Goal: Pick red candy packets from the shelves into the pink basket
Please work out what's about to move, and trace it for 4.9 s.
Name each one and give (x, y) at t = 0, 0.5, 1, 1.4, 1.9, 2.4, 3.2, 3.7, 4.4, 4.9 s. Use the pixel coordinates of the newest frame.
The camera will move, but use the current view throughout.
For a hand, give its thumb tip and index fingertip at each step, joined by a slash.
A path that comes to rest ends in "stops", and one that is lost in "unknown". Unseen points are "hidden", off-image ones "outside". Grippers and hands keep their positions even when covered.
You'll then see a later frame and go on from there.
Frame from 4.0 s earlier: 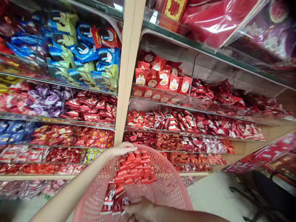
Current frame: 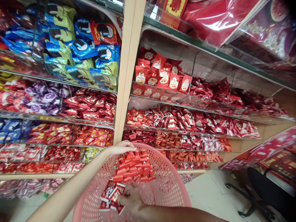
dark red candy packet with white ends: (118, 204) (120, 204) (118, 205) (116, 206) (117, 203) (118, 197) stops
dark red candy packet with white ends: hidden hidden hidden hidden hidden hidden hidden hidden (168, 117) (160, 129)

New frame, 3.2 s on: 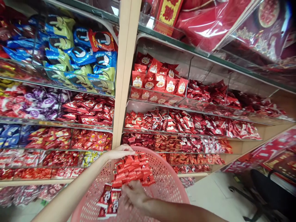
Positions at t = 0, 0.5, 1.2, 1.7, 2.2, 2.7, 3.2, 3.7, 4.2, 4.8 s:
dark red candy packet with white ends: hidden hidden (166, 120) (158, 132) (137, 173) (135, 188) (125, 199) stops
right hand: (122, 183)/(124, 191) (161, 128)/(165, 133) (164, 122)/(166, 127) (164, 134)/(164, 141) (149, 181)/(143, 178) (141, 197)/(139, 196) (126, 221)/outside (125, 209)/(132, 198) (154, 126)/(157, 131) (154, 126)/(156, 131)

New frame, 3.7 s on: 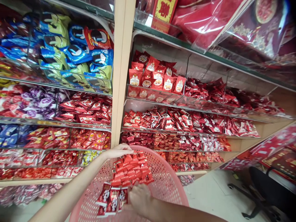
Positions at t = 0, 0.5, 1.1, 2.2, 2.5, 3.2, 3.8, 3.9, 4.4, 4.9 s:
dark red candy packet with white ends: hidden (155, 122) (155, 122) (141, 147) (132, 164) (123, 198) stops
right hand: (123, 207)/(131, 195) (153, 125)/(155, 129) (152, 124)/(154, 129) (146, 151)/(147, 158) (133, 169)/(137, 178) (123, 204)/(128, 209) (123, 204)/(123, 204) (122, 205)/(119, 204) (128, 198)/(129, 198) (157, 127)/(158, 127)

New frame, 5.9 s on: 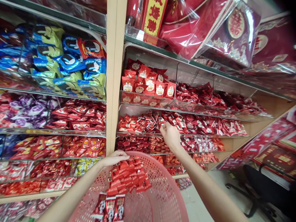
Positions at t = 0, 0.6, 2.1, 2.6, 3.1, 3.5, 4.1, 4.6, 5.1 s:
pink perforated plastic basket: (129, 201) (127, 202) (126, 209) (126, 208) (127, 207) (126, 208) (126, 208) (126, 207) (127, 205)
dark red candy packet with white ends: (163, 125) (130, 164) (124, 200) (119, 207) (117, 210) (112, 214) (113, 211) (119, 200) (117, 202)
right hand: (163, 127)/(163, 130) (135, 174)/(135, 176) (128, 207)/(127, 210) (121, 219)/outside outside outside/(112, 210) (118, 211)/(115, 203) outside/(108, 219) outside/(110, 212)

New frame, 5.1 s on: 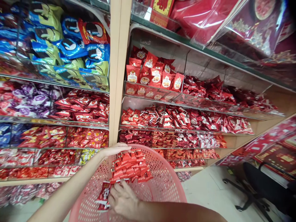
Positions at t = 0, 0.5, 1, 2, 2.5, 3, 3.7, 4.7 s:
pink perforated plastic basket: (129, 194) (130, 191) (131, 187) (131, 188) (129, 195) (129, 196) (129, 195) (130, 190)
dark red candy packet with white ends: hidden hidden (141, 116) (145, 134) (130, 177) (109, 198) (105, 195) (104, 193)
right hand: (109, 208)/(113, 198) (142, 136)/(141, 133) (144, 121)/(139, 121) (150, 130)/(146, 127) (129, 176)/(130, 172) (104, 196)/(110, 189) (103, 202)/(105, 189) (149, 119)/(148, 119)

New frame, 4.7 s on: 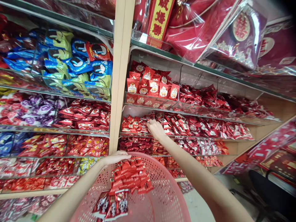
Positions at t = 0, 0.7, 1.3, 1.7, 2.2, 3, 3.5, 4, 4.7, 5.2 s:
pink perforated plastic basket: (130, 201) (130, 202) (130, 209) (129, 209) (130, 208) (130, 208) (130, 208) (130, 202) (131, 192) (131, 192)
dark red candy packet with white ends: (149, 123) (153, 128) (135, 166) (113, 203) (113, 204) (111, 205) (111, 207) (112, 204) hidden hidden
right hand: (149, 126)/(148, 127) (150, 126)/(150, 128) (138, 163)/(138, 165) (114, 195)/(111, 197) unknown

